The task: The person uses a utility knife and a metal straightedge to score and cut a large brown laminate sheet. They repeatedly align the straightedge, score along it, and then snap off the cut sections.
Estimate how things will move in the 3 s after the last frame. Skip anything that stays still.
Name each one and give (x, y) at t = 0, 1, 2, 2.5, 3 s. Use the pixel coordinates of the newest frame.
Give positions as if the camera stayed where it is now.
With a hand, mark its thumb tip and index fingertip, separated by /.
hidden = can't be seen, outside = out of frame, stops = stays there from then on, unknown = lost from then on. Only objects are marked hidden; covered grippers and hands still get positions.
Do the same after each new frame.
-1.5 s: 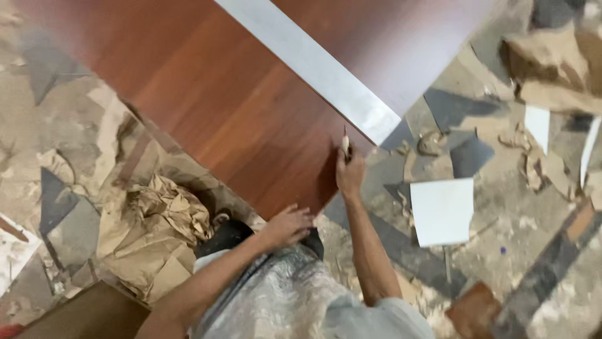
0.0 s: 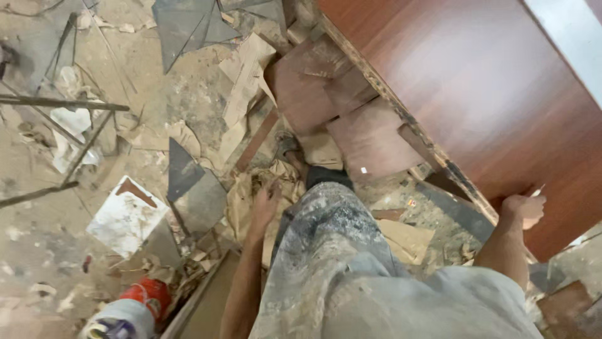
white and red utility knife: (535, 195) outside outside outside outside
left hand: (282, 189)/(279, 178) outside outside outside outside
right hand: (524, 187)/(535, 194) outside outside outside outside

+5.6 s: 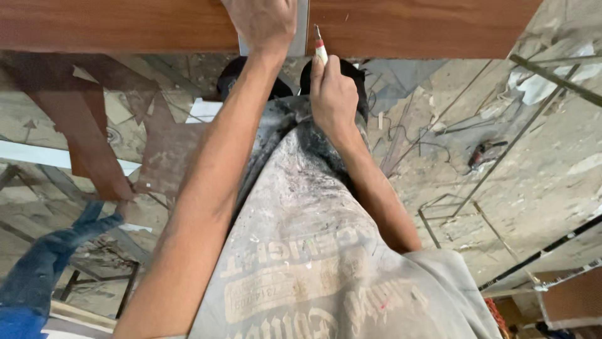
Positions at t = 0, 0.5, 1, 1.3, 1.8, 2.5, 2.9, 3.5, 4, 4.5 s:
white and red utility knife: (322, 54) (335, 41) (351, 26) outside outside hidden outside hidden hidden hidden
long metal straightedge: hidden hidden (287, 5) outside outside outside hidden hidden hidden hidden
right hand: (317, 56)/(327, 63) (310, 26)/(318, 35) (349, 31)/(350, 48) outside/(403, 7) outside outside outside unknown

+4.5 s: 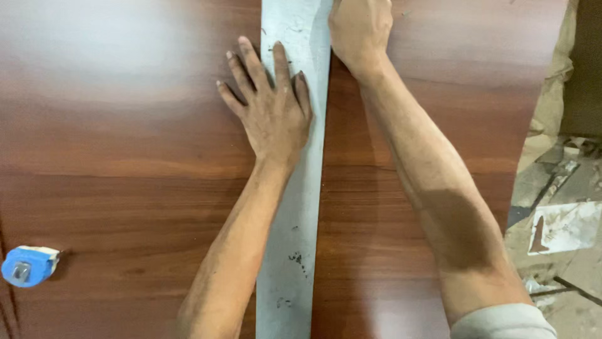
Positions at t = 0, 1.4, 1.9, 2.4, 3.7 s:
long metal straightedge: (299, 151) (290, 73) (292, 72) (296, 73) (298, 80)
left hand: (300, 77)/(276, 42) (321, 93)/(287, 51) (326, 90)/(291, 48) (333, 99)/(297, 47) (334, 94)/(301, 46)
right hand: outside outside outside outside (356, 3)/outside

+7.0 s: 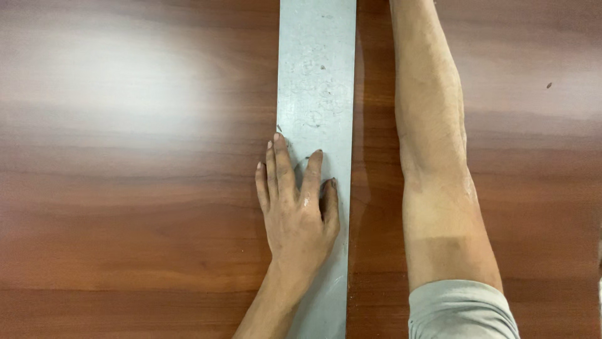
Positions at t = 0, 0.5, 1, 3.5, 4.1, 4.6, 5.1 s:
white and red utility knife: hidden hidden hidden (350, 262) (359, 174) hidden hidden
long metal straightedge: (315, 141) (317, 135) (316, 134) hidden (300, 282) (305, 277) outside
left hand: (329, 183)/(318, 155) (329, 177)/(319, 150) (317, 167)/(309, 142) unknown

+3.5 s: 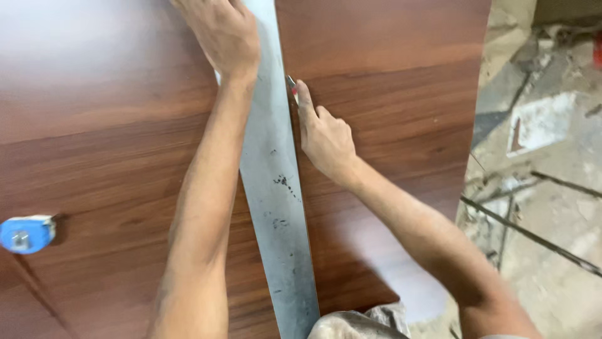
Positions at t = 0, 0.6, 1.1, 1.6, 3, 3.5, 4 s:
white and red utility knife: (296, 96) (291, 2) hidden hidden hidden (314, 265) (325, 272)
long metal straightedge: hidden (256, 123) (258, 116) (275, 179) (283, 244) (291, 269) (297, 290)
right hand: (307, 121)/(309, 84) (295, 17)/outside unknown

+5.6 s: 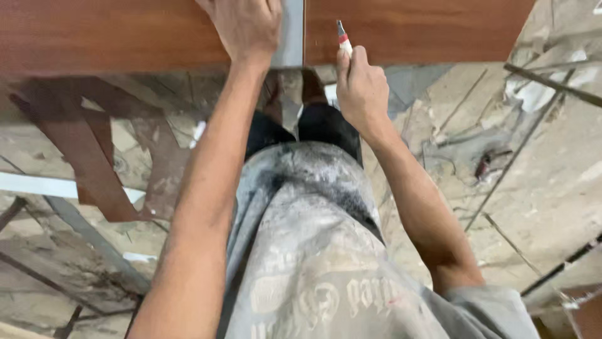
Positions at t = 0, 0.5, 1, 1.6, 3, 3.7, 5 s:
white and red utility knife: (346, 49) (375, 51) (405, 53) (487, 18) outside (506, 30) (498, 52)
large brown laminate sheet: (318, 33) (318, 33) (318, 33) (318, 33) outside outside outside

